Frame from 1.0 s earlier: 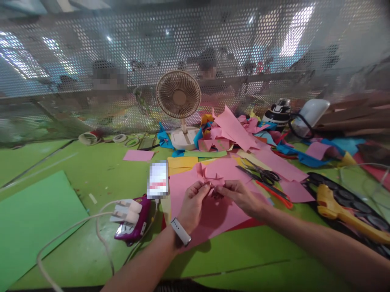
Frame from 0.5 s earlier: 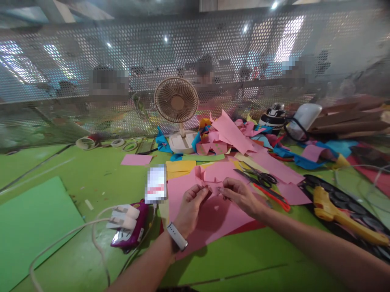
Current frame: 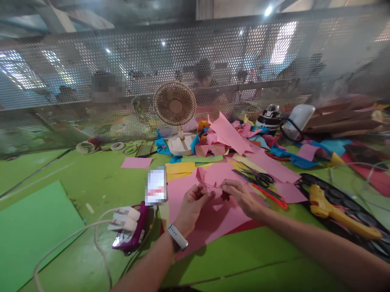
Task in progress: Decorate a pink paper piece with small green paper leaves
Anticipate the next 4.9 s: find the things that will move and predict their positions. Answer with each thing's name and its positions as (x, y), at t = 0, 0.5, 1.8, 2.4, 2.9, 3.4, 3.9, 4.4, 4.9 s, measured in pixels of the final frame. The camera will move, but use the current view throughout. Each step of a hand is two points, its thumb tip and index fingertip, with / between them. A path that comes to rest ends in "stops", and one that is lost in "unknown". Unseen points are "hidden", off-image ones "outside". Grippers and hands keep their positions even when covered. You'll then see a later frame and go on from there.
small folded pink paper piece: (211, 186) (214, 186) (213, 201) (217, 206) (218, 209) (218, 210) (220, 213) stops
left hand: (214, 195)/(210, 193) (212, 193)/(211, 191) (212, 192)/(215, 189) (212, 194)/(216, 188) (212, 197)/(217, 193) (213, 198)/(217, 193) (214, 199)/(218, 198) stops
right hand: (222, 186)/(225, 197) (218, 193)/(219, 199) (218, 196)/(220, 203) (221, 189)/(222, 193) (220, 190)/(222, 196) (221, 192)/(222, 200) stops

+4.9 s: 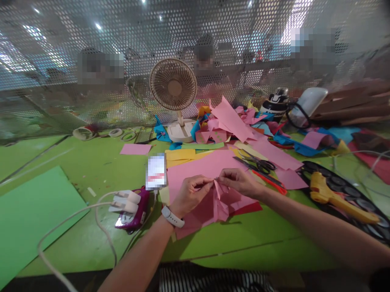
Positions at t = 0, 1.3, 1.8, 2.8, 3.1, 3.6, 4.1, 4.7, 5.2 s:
small folded pink paper piece: (219, 198) (220, 198) (224, 177) (214, 181) (212, 180) (209, 177) (211, 178) (219, 189) (218, 191)
left hand: (213, 185)/(218, 182) (221, 188)/(220, 193) (215, 183)/(218, 176) (207, 175)/(206, 167) (207, 175)/(209, 174) (200, 169)/(205, 171) (202, 170)/(205, 176) (211, 176)/(214, 180) (212, 178)/(213, 182)
right hand: (220, 180)/(223, 186) (218, 180)/(219, 184) (232, 157)/(232, 163) (218, 176)/(219, 182) (219, 177)/(219, 182) (220, 173)/(224, 181) (220, 176)/(223, 183) (217, 184)/(216, 189) (217, 184)/(219, 191)

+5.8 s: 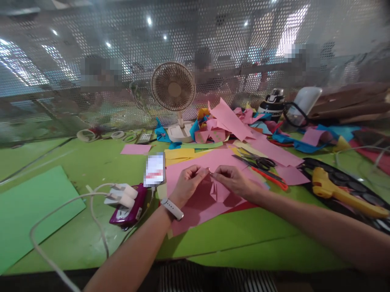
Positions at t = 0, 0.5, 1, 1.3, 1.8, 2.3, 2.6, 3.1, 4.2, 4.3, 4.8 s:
left hand: (208, 170)/(208, 176) (207, 169)/(207, 176) (209, 170)/(208, 175) (207, 169)/(207, 176) (204, 166)/(200, 178) (203, 167)/(200, 178) (202, 167)/(200, 178) (206, 169)/(203, 179) (208, 173)/(198, 182) (209, 174)/(199, 184) (208, 173)/(203, 184)

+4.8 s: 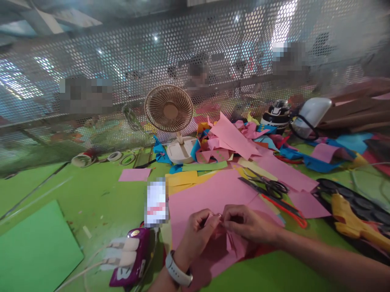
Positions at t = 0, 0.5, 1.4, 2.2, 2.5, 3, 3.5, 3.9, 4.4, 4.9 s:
small folded pink paper piece: (230, 237) (230, 235) (217, 214) (217, 215) (217, 215) (214, 200) (214, 207) (214, 206) (216, 197) (220, 196)
left hand: (219, 216)/(215, 231) (216, 215)/(215, 228) (213, 212)/(210, 197) (206, 206)/(209, 211) (207, 205)/(208, 212) (200, 204)/(207, 196) (212, 211)/(212, 204) (207, 208)/(207, 205) (202, 204)/(201, 197) (203, 205)/(201, 198)
right hand: (224, 225)/(228, 230) (222, 224)/(226, 229) (233, 200)/(233, 217) (230, 209)/(234, 218) (229, 210)/(233, 219) (232, 204)/(229, 204) (233, 202)/(235, 218) (231, 208)/(229, 213) (234, 205)/(228, 189) (240, 196)/(230, 187)

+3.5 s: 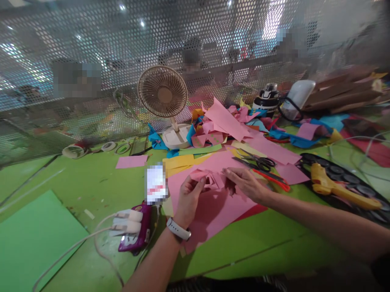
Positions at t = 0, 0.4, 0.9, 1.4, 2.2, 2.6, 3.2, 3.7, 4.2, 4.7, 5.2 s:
small folded pink paper piece: (208, 178) (209, 178) (211, 170) (214, 169) (206, 172) (209, 182) (217, 191) (216, 176) (213, 171) stops
left hand: (207, 181)/(207, 177) (202, 180)/(202, 178) (198, 177)/(197, 172) (198, 178)/(197, 173) (179, 173)/(186, 167) (197, 178)/(184, 164) (209, 183)/(210, 175) (211, 188)/(213, 182) (204, 182)/(205, 177) (204, 184)/(203, 178) (198, 178)/(196, 170)
right hand: (225, 172)/(228, 187) (224, 178)/(222, 184) (227, 176)/(221, 163) (231, 166)/(223, 161) (222, 184)/(213, 167) (219, 197)/(210, 179) (228, 210)/(212, 204) (226, 179)/(230, 183) (225, 171)/(223, 168) (225, 174)/(222, 172) (228, 166)/(224, 165)

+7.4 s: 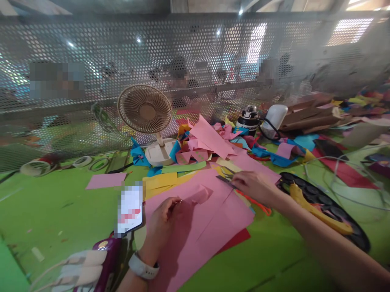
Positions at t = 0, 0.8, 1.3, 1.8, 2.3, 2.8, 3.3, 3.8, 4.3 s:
small folded pink paper piece: (196, 196) (194, 194) (196, 192) (195, 194) (188, 195) (187, 195) (186, 195) (182, 198) (182, 198)
black scissors: (232, 174) (241, 179) (238, 179) (242, 184) (242, 184) (242, 184) (242, 184) hidden hidden
left hand: (180, 206)/(182, 202) (179, 205)/(179, 197) (179, 205)/(180, 200) (176, 202)/(179, 203) (173, 202)/(174, 200) (172, 201)/(172, 195) (180, 208)/(181, 201) (208, 241)/(211, 211) (209, 245)/(210, 213)
right hand: (234, 183)/(234, 185) (248, 182)/(251, 182) (241, 188)/(241, 185) (225, 201)/(220, 180) (221, 206)/(217, 184) (251, 179)/(251, 179) (248, 178)/(249, 180) (237, 174)/(237, 176) (246, 180)/(248, 183)

